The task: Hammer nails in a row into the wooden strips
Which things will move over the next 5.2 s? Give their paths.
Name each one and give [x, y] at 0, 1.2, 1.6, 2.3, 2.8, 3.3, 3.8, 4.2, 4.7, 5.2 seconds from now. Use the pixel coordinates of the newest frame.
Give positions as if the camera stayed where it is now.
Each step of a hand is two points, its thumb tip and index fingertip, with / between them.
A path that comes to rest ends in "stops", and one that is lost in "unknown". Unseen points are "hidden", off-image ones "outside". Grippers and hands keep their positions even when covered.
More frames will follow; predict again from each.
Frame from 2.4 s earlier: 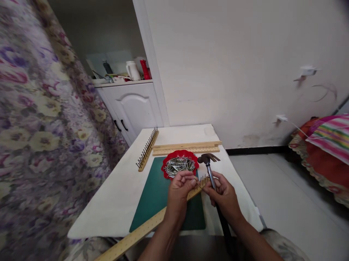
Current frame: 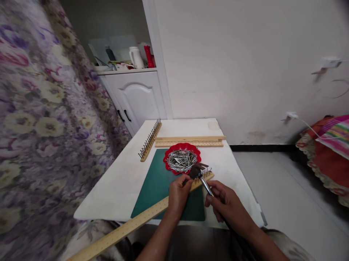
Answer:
claw hammer: [213, 197] [211, 199] [222, 190] [233, 186] [231, 185] [226, 188] [225, 193] [220, 197] [222, 196] [225, 192]
long wooden strip with nails: [150, 213] [147, 215] [147, 215] [149, 215] [146, 216] [136, 226] [134, 227] [134, 227] [135, 226] [139, 223]
left hand: [192, 181]/[192, 183] [191, 182]/[193, 184] [190, 182]/[192, 183] [189, 182]/[189, 182] [180, 198]/[180, 193] [167, 208]/[166, 203] [168, 207]/[168, 200] [168, 206]/[168, 200] [169, 207]/[168, 198] [171, 205]/[170, 196]
right hand: [207, 195]/[203, 185] [206, 198]/[201, 187] [217, 182]/[213, 174] [226, 173]/[226, 167] [224, 174]/[225, 168] [219, 178]/[217, 172] [218, 186]/[214, 181] [214, 192]/[210, 188] [216, 191]/[213, 185] [219, 187]/[216, 182]

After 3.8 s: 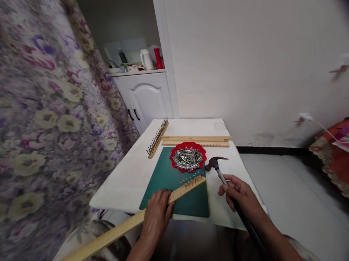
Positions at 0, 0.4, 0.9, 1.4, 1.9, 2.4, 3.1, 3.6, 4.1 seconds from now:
claw hammer: [229, 191] [224, 194] [226, 193] [229, 190] [230, 187] [230, 185] [226, 184] [226, 186] [229, 190]
long wooden strip with nails: [142, 216] [142, 216] [142, 215] [146, 213] [152, 208] [151, 208] [157, 205] stops
steel nail: hidden hidden hidden hidden hidden hidden hidden [182, 158] [183, 183]
left hand: [173, 201]/[173, 195] [173, 200]/[173, 195] [174, 202]/[173, 192] [176, 199]/[175, 191] [180, 194]/[180, 190] [177, 189]/[178, 184] [185, 166]/[185, 169] [183, 161]/[184, 162] [183, 184]/[181, 185]
right hand: [222, 183]/[218, 178] [218, 189]/[215, 185] [221, 188]/[217, 183] [224, 185]/[220, 180] [224, 180]/[221, 176] stops

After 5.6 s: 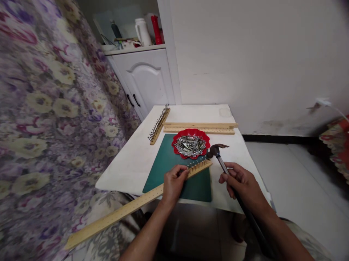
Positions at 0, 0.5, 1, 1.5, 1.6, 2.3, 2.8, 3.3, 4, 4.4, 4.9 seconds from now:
claw hammer: [231, 181] [224, 186] [212, 193] [211, 194] [212, 194] [236, 173] [229, 174] [231, 171] [230, 169] [230, 170] [230, 173]
long wooden strip with nails: [148, 196] [147, 197] [145, 198] [144, 198] [144, 198] [143, 201] [145, 200] [150, 196] [164, 187] stops
steel nail: hidden hidden hidden hidden hidden hidden hidden hidden hidden [188, 147] [189, 163]
left hand: [188, 171]/[188, 172] [189, 171]/[190, 174] [188, 171]/[189, 176] [188, 173]/[188, 178] [188, 172]/[188, 178] [187, 175]/[188, 175] [181, 183]/[180, 174] [188, 180]/[187, 175] [186, 152]/[187, 154] [187, 150]/[188, 153] [189, 163]/[189, 165]
right hand: [223, 174]/[220, 167] [217, 183]/[212, 174] [206, 193]/[199, 180] [206, 195]/[197, 181] [206, 194]/[198, 180] [227, 165]/[228, 157] [221, 165]/[221, 157] [223, 163]/[224, 156] [223, 162]/[223, 156] stops

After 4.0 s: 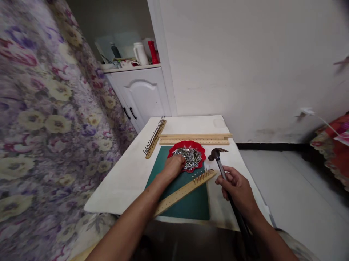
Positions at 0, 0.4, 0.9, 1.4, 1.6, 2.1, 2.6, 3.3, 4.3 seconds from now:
claw hammer: [226, 184] [226, 185] [226, 188] [227, 190] [227, 190] [219, 198] [210, 205] [210, 203] [222, 190]
long wooden strip with nails: [160, 208] [160, 208] [160, 208] [160, 208] [160, 208] [148, 219] stops
steel nail: hidden [185, 160] [185, 178] [189, 181] [189, 180] [191, 180] [190, 182] [191, 181] [184, 176]
left hand: [182, 166]/[184, 167] [184, 164]/[184, 167] [185, 179]/[185, 180] [189, 180]/[189, 182] [189, 180]/[189, 182] [190, 181]/[191, 183] [190, 182]/[191, 183] [190, 183]/[191, 185] [182, 178]/[185, 178]
right hand: [218, 177]/[218, 170] [218, 178]/[217, 170] [218, 180]/[217, 172] [219, 181]/[217, 173] [219, 182]/[217, 173] [211, 194]/[207, 183] [205, 203]/[198, 190] [205, 202]/[200, 190] [217, 184]/[213, 175]

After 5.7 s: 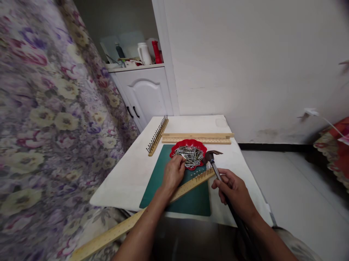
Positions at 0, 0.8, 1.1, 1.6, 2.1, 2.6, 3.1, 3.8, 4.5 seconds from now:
claw hammer: [224, 187] [225, 189] [225, 189] [224, 190] [214, 203] [213, 202] [226, 189] [228, 184] [227, 183]
long wooden strip with nails: [150, 211] [150, 211] [150, 211] [150, 211] [155, 208] [154, 208] [153, 211] [158, 206] [162, 202]
steel nail: [184, 159] [193, 181] [194, 180] [194, 181] [192, 184] [192, 184] hidden hidden hidden
left hand: [183, 164]/[186, 164] [193, 181]/[193, 184] [193, 182]/[194, 184] [193, 182]/[194, 184] [193, 183]/[194, 186] [193, 183]/[193, 187] [189, 188]/[188, 184] [190, 191]/[189, 185] [192, 163]/[190, 164]
right hand: [217, 179]/[213, 171] [219, 181]/[216, 173] [218, 182]/[214, 173] [218, 184]/[214, 173] [209, 203]/[202, 191] [210, 204]/[202, 190] [221, 185]/[216, 175] [223, 178]/[219, 170] [222, 178]/[218, 170]

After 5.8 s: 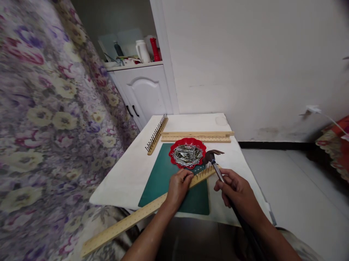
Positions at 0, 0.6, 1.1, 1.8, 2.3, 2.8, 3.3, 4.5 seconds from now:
claw hammer: [225, 186] [222, 191] [212, 197] [211, 196] [211, 193] [209, 195] [211, 194] [219, 187]
long wooden strip with nails: [155, 205] [157, 203] [156, 203] [156, 203] [155, 203] [155, 203] [155, 203] [162, 201]
left hand: [192, 175]/[194, 177] [193, 175]/[194, 178] [191, 176]/[191, 182] [192, 176]/[191, 182] [193, 177]/[193, 182] [192, 178]/[192, 182] [193, 178]/[194, 181] [183, 161]/[183, 163]
right hand: [219, 180]/[216, 172] [215, 187]/[210, 176] [206, 197]/[200, 183] [207, 196]/[200, 184] [206, 192]/[201, 180] [205, 195]/[199, 181] [206, 194]/[200, 180] [213, 181]/[209, 173]

